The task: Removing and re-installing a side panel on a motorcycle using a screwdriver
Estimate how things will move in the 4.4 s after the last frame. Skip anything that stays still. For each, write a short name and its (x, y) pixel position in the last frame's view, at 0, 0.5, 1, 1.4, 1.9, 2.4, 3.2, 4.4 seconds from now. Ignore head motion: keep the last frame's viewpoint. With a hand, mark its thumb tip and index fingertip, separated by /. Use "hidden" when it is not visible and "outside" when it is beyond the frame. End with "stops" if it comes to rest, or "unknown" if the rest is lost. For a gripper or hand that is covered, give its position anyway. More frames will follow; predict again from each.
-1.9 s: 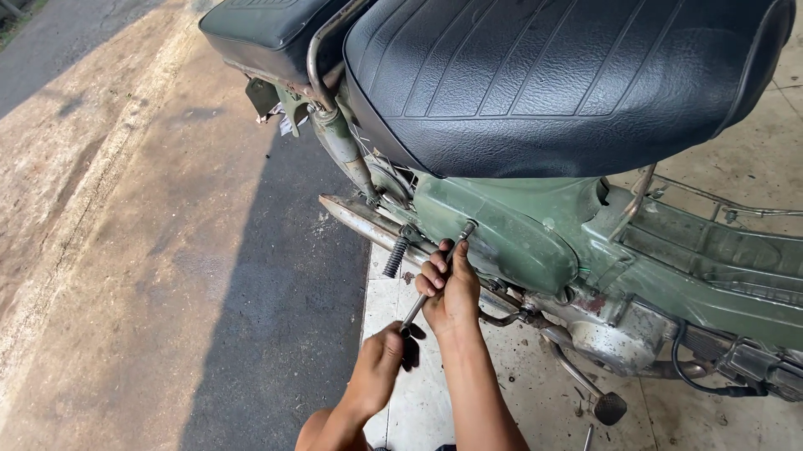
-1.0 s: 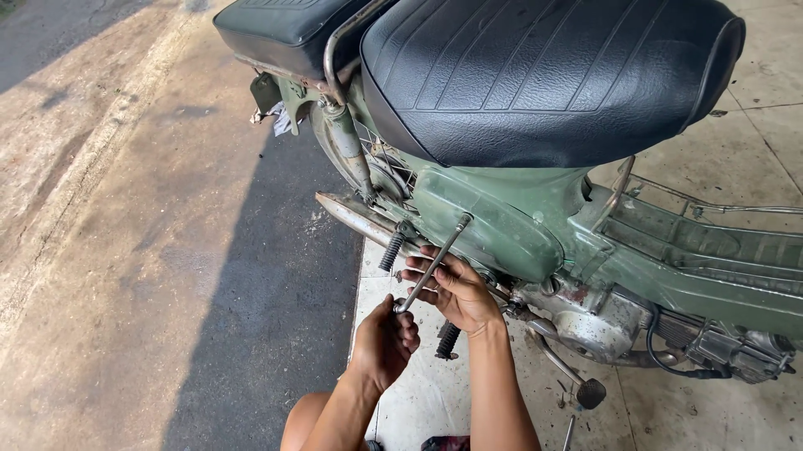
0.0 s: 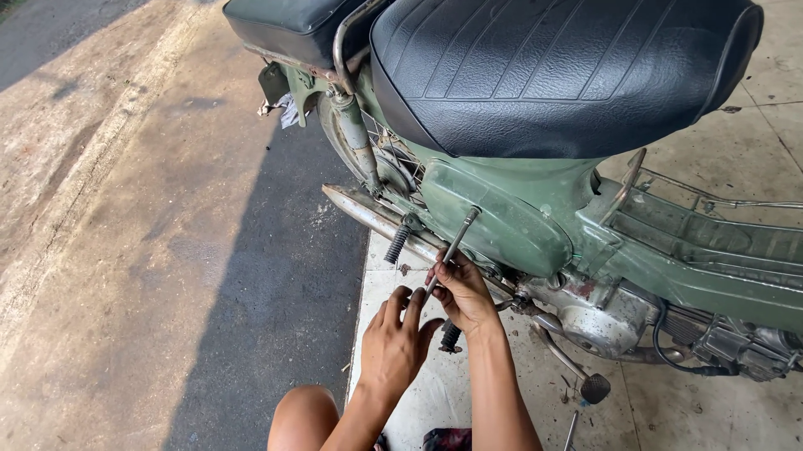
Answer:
left hand: (436, 320)/(419, 289) (428, 302)/(436, 296) (471, 326)/(417, 289) (418, 297)/(437, 313) (422, 297)/(448, 310) (422, 301)/(444, 323) (419, 296)/(439, 323) (444, 167)/(433, 172)
right hand: (438, 268)/(439, 254) (450, 277)/(446, 262) (446, 277)/(440, 261) (450, 277)/(445, 264) (447, 277)/(447, 263) (454, 275)/(450, 259) (450, 287)/(441, 273) (445, 276)/(431, 284)

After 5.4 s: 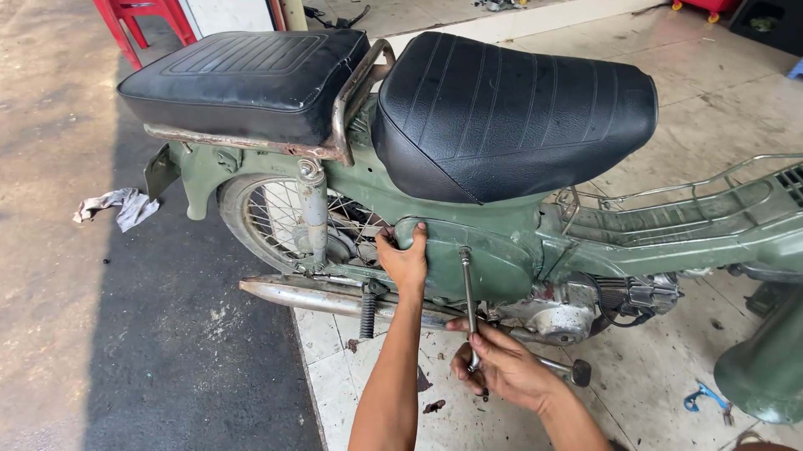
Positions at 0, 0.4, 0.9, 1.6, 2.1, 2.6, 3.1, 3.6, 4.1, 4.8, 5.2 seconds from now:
L-shaped metal socket wrench: (470, 308) (468, 312) (467, 306) (458, 308) (462, 315) (460, 311) (466, 311) (463, 313) (460, 308) (461, 311) (452, 323)
green oval side panel: (467, 259) (467, 259) (467, 259) (467, 259) (467, 259) (467, 259) (467, 259) (467, 259) (472, 265) (460, 273) (473, 282)
left hand: (422, 227)/(397, 233) (420, 226)/(396, 232) (418, 228)/(393, 232) (418, 229)/(392, 232) (416, 230)/(391, 232) (418, 230)/(391, 229) (417, 229)/(391, 229) (421, 231)/(393, 228) (415, 234)/(399, 241) (410, 243)/(397, 239) (415, 244)/(402, 227)
right hand: (472, 338)/(449, 331) (470, 320)/(461, 340) (481, 321)/(466, 331) (456, 340)/(446, 351) (441, 365)/(456, 364) (453, 352)/(458, 368) (463, 358)/(457, 353) (463, 347)/(464, 366) (468, 364)/(466, 351) (454, 342)/(453, 358) (459, 340)/(444, 338)

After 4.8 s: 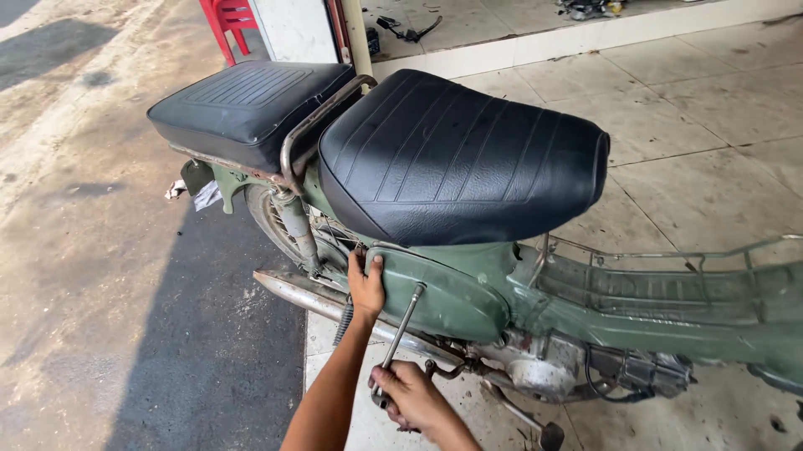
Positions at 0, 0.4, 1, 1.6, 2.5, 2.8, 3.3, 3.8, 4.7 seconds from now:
L-shaped metal socket wrench: (397, 341) (397, 349) (398, 342) (408, 350) (406, 347) (409, 349) (404, 347) (403, 348) (399, 366)
green oval side panel: (439, 296) (448, 300) (458, 310) (462, 312) (461, 313) (461, 315) (456, 316) (453, 316) (460, 299)
left hand: (376, 259)/(369, 253) (373, 263)/(367, 244) (387, 268)/(372, 261) (388, 268)/(379, 265) (389, 267)/(377, 262) (387, 268)/(375, 258) (375, 267)/(368, 259) (371, 261)/(369, 253) (402, 267)/(388, 240)
right hand: (379, 371)/(375, 387) (396, 369)/(385, 363) (389, 376)/(383, 367) (392, 387)/(392, 377) (393, 376)/(389, 365) (395, 379)/(395, 371) (394, 378)/(389, 367) (388, 379)/(384, 368) (386, 404)/(381, 392)

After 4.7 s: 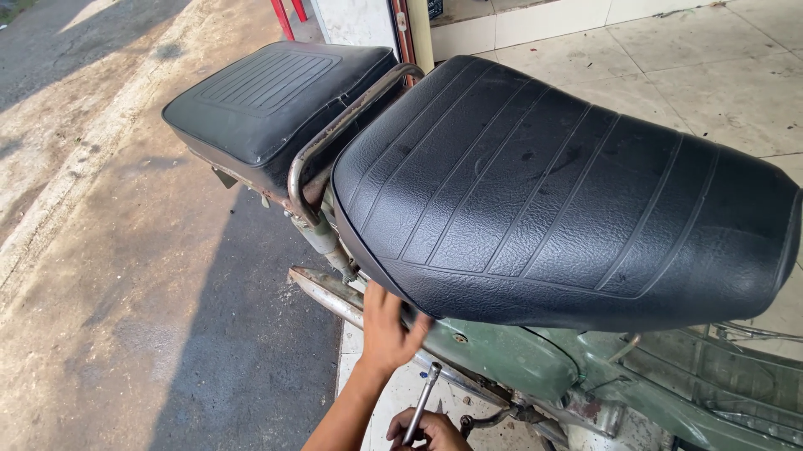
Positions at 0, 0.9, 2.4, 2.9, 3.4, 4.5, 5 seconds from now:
L-shaped metal socket wrench: (420, 407) (423, 444) hidden hidden outside outside outside
green oval side panel: (499, 357) (467, 403) outside stops
left hand: (429, 313)/(415, 274) (435, 402)/(431, 337) unknown
right hand: outside/(398, 437) outside outside outside outside outside outside

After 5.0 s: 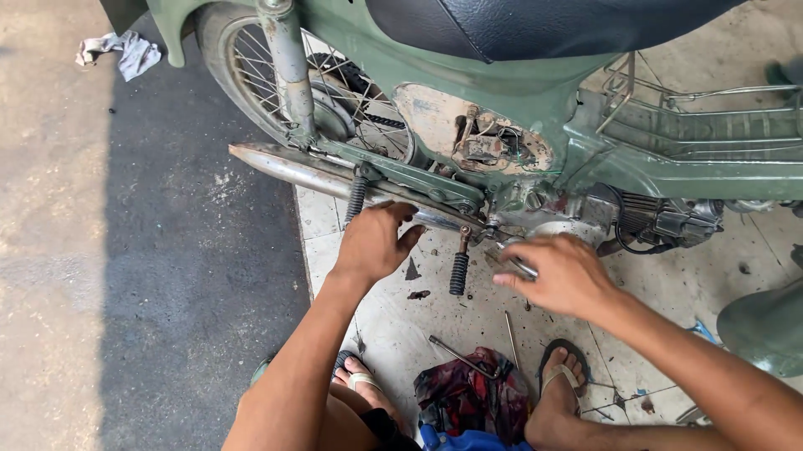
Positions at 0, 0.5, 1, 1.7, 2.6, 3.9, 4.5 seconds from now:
left hand: (416, 230)/(413, 217) (469, 139)/(475, 156) (475, 141)/(465, 152) (468, 138)/(465, 149) (473, 147)/(467, 156) stops
right hand: (501, 275)/(504, 261) (497, 216)/(492, 207) (492, 146)/(484, 142) (483, 112)/(467, 113) (480, 131)/(465, 125) stops

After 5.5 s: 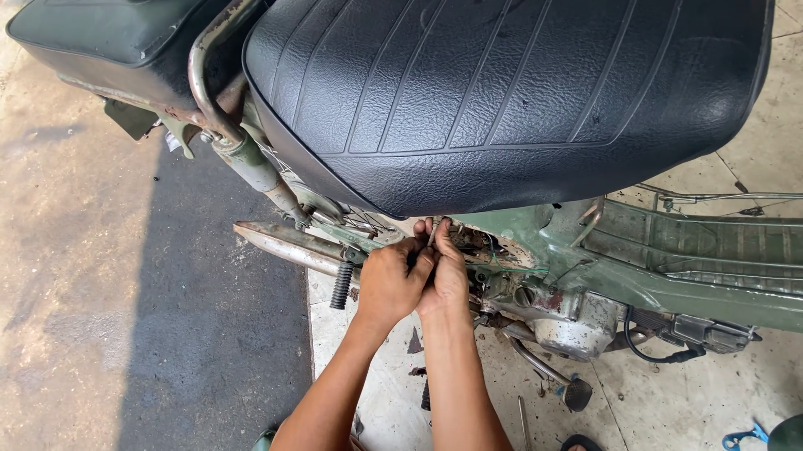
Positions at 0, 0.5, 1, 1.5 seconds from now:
electrical wires with connector: (430, 237) (429, 241) (437, 237) (401, 234)
left hand: (428, 256)/(423, 265) (425, 254)/(424, 264) (431, 256)/(424, 264) (397, 200)/(402, 216)
right hand: (447, 223)/(431, 224) (447, 225)/(432, 227) (445, 226)/(432, 224) (410, 264)/(410, 258)

